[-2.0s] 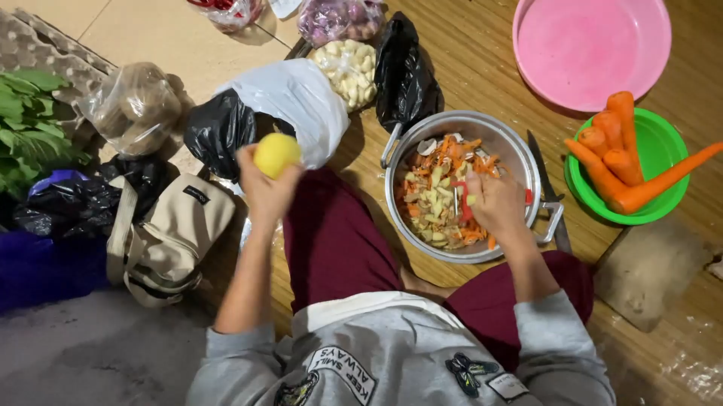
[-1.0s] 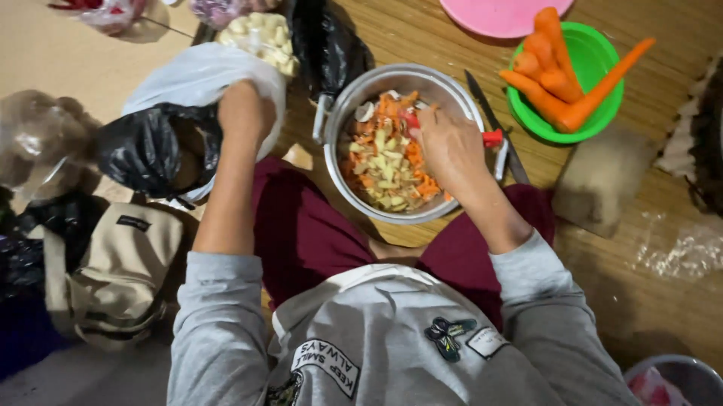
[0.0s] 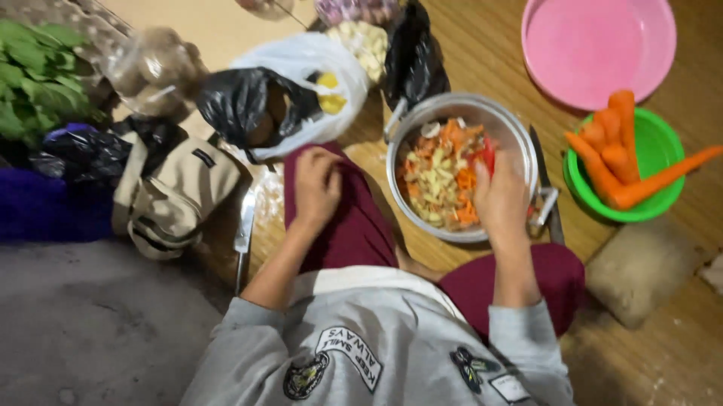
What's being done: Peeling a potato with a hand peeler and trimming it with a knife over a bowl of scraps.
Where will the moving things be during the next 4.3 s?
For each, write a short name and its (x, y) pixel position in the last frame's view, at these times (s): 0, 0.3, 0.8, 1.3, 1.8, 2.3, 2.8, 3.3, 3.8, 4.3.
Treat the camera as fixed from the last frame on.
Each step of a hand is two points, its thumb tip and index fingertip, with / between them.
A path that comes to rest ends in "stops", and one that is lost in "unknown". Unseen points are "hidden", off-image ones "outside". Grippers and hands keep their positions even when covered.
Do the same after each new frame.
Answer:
large oval potato: hidden hidden hidden hidden (306, 132) (452, 180) (454, 201) (455, 201) (452, 198) (457, 188)
red hand peeler: (483, 157) (466, 168) (461, 174) (464, 168) (478, 159) (520, 182) (477, 189) (495, 193) (492, 191) (500, 179)
left hand: (337, 172)/(342, 162) (273, 112)/(268, 97) (280, 115)/(273, 105) (275, 105)/(268, 109) (273, 111)/(323, 120) (463, 205)/(452, 153) (467, 225)/(470, 175) (449, 223)/(459, 173) (449, 221)/(458, 171) (467, 213)/(466, 160)
right hand: (476, 162)/(491, 159) (460, 172)/(474, 171) (456, 179)/(467, 177) (462, 175)/(472, 175) (477, 168)/(481, 161) (540, 177)/(522, 180) (484, 174)/(502, 189) (498, 171)/(513, 188) (498, 167)/(509, 187) (504, 155)/(493, 176)

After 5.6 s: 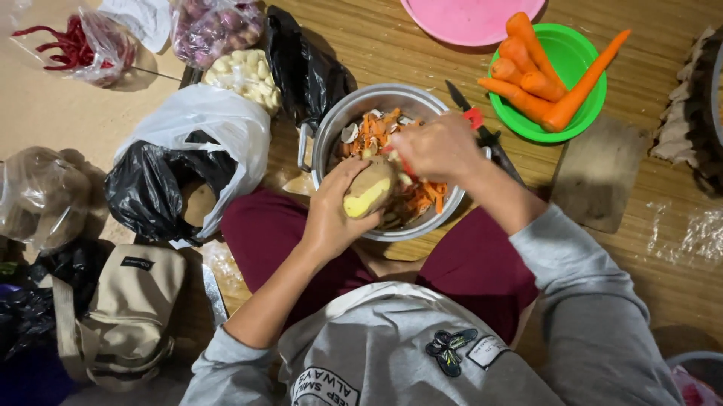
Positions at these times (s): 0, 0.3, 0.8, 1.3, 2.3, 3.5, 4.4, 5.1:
large oval potato: (368, 188) (360, 195) (357, 199) (348, 195) (356, 182) (350, 204) (348, 197) (353, 190)
red hand peeler: (399, 161) (380, 189) (386, 188) (394, 178) (386, 171) (390, 161) (376, 173) (383, 176)
left hand: (381, 212)/(367, 164) (379, 210)/(363, 162) (376, 218)/(361, 170) (365, 219)/(350, 170) (378, 212)/(347, 140) (367, 233)/(352, 175) (369, 226)/(347, 167) (378, 217)/(355, 158)
right hand: (396, 144)/(413, 150) (366, 170)/(391, 174) (375, 168)/(397, 174) (378, 159)/(398, 167) (378, 135)/(386, 165) (391, 145)/(407, 159) (373, 154)/(387, 165) (378, 151)/(398, 164)

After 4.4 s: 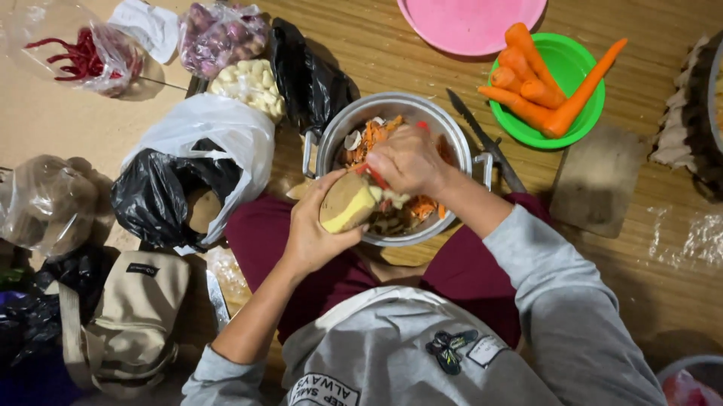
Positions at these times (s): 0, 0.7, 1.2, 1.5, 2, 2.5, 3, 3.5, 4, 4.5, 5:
large oval potato: (347, 202) (352, 196) (352, 199) (347, 199) (347, 187) (353, 186) (360, 197) (361, 198) (350, 202) (347, 200) (343, 199)
red hand peeler: (374, 178) (381, 181) (379, 187) (370, 168) (396, 168) (384, 168) (366, 199) (375, 192) (370, 186) (373, 185) (379, 177)
left hand: (367, 231)/(345, 172) (376, 221)/(353, 164) (373, 224)/(352, 169) (364, 228)/(344, 172) (375, 215)/(336, 158) (377, 217)/(339, 138) (375, 215)/(356, 161) (372, 219)/(355, 173) (363, 221)/(350, 171) (365, 219)/(344, 170) (361, 225)/(334, 174)
right hand: (371, 160)/(385, 170) (375, 156)/(396, 169) (371, 161)/(383, 174) (369, 152)/(388, 166) (383, 127)/(374, 157) (381, 130)/(379, 167) (359, 169)/(381, 179) (363, 169)/(386, 176) (361, 170)/(383, 182) (358, 159)/(379, 175) (376, 150)/(390, 169)

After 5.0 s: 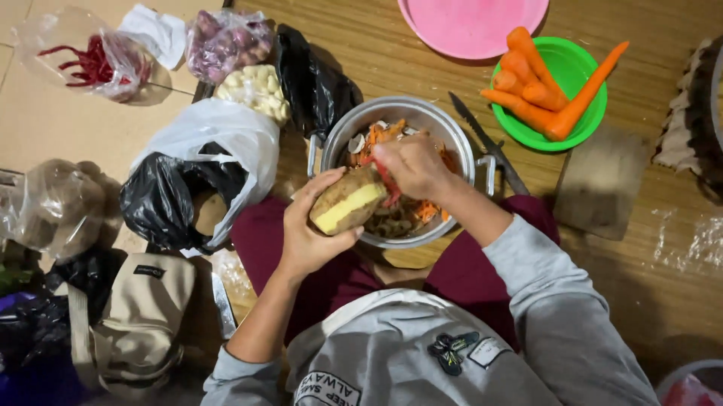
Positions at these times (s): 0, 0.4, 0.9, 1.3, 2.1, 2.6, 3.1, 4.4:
large oval potato: (348, 201) (333, 193) (335, 182) (353, 184) (362, 199) (366, 194) (354, 184) (350, 174)
red hand peeler: (384, 180) (390, 174) (399, 164) (394, 176) (384, 196) (397, 179) (371, 193) (397, 168)
left hand: (365, 227)/(340, 176) (339, 222)/(314, 162) (334, 186)/(306, 152) (387, 220)/(314, 141) (390, 219)/(354, 167) (390, 217)/(348, 167) (383, 208)/(344, 153) (381, 206)/(328, 150)
right hand: (381, 154)/(395, 173) (391, 142)/(406, 169) (392, 126)/(396, 163) (381, 143)/(388, 162) (372, 172)/(395, 179) (385, 155)/(395, 169) (367, 179)/(385, 177) (387, 137)/(406, 156)

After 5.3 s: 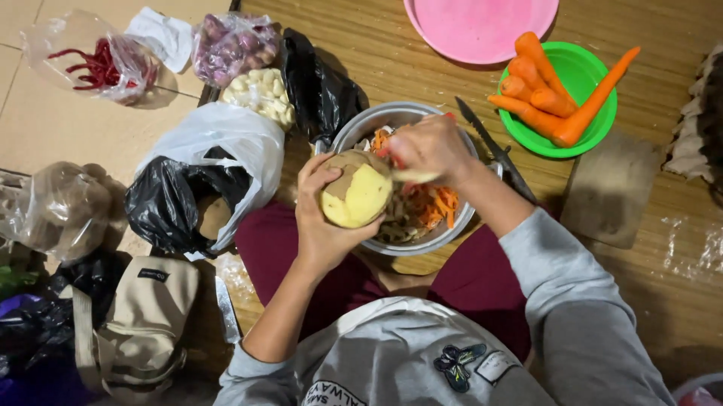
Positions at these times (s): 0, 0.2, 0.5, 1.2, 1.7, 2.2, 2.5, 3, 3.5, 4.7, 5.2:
large oval potato: (355, 189) (356, 184) (358, 187) (352, 176) (348, 179) (347, 180) (352, 198) (356, 195) (358, 202) (345, 207) (353, 230)
red hand peeler: (399, 165) (410, 171) (411, 158) (411, 154) (402, 165) (397, 175) (404, 160) (392, 179) (412, 162) (379, 209) (383, 186)
left hand: (382, 215)/(336, 173) (382, 211)/(337, 165) (388, 216)/(335, 166) (382, 204)/(331, 160) (373, 213)/(322, 156) (366, 215)/(319, 158) (365, 245)/(326, 170) (380, 228)/(343, 163) (378, 236)/(340, 175) (352, 232)/(324, 178) (341, 258)/(340, 186)
right hand: (387, 153)/(407, 156) (408, 138)/(419, 157) (397, 134)/(416, 149) (410, 126)/(422, 144) (399, 143)/(413, 161) (382, 152)/(406, 163) (403, 138)/(414, 156) (386, 154)/(404, 175) (400, 146)/(425, 156) (370, 191)/(393, 192) (382, 177)/(397, 180)

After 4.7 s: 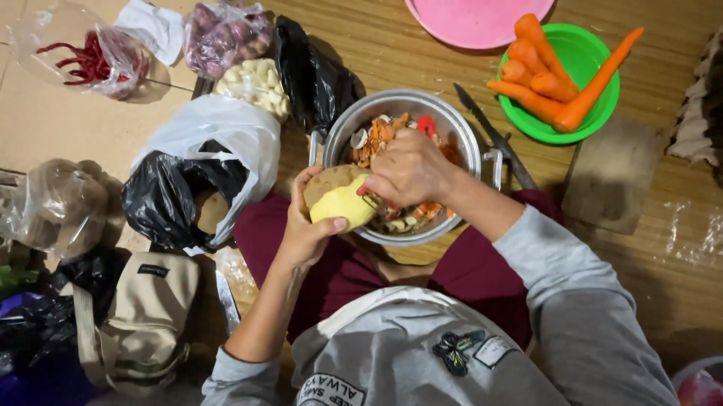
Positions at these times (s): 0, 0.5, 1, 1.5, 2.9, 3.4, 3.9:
large oval potato: (341, 198) (350, 221) (364, 162) (397, 172) (379, 192) (375, 192) (368, 198)
red hand peeler: (376, 200) (380, 176) (406, 160) (407, 173) (408, 180) (386, 197) (400, 164)
left hand: (349, 224)/(319, 168) (338, 250)/(335, 176) (391, 181)/(347, 134) (412, 198)/(393, 142) (396, 217)/(368, 154) (397, 223)/(374, 161) (380, 234)/(358, 169)
right hand: (366, 181)/(390, 182) (379, 166)/(394, 169) (399, 115)/(407, 152) (399, 151)/(422, 159) (403, 145)/(417, 174) (377, 173)/(400, 173) (401, 142)/(415, 159)

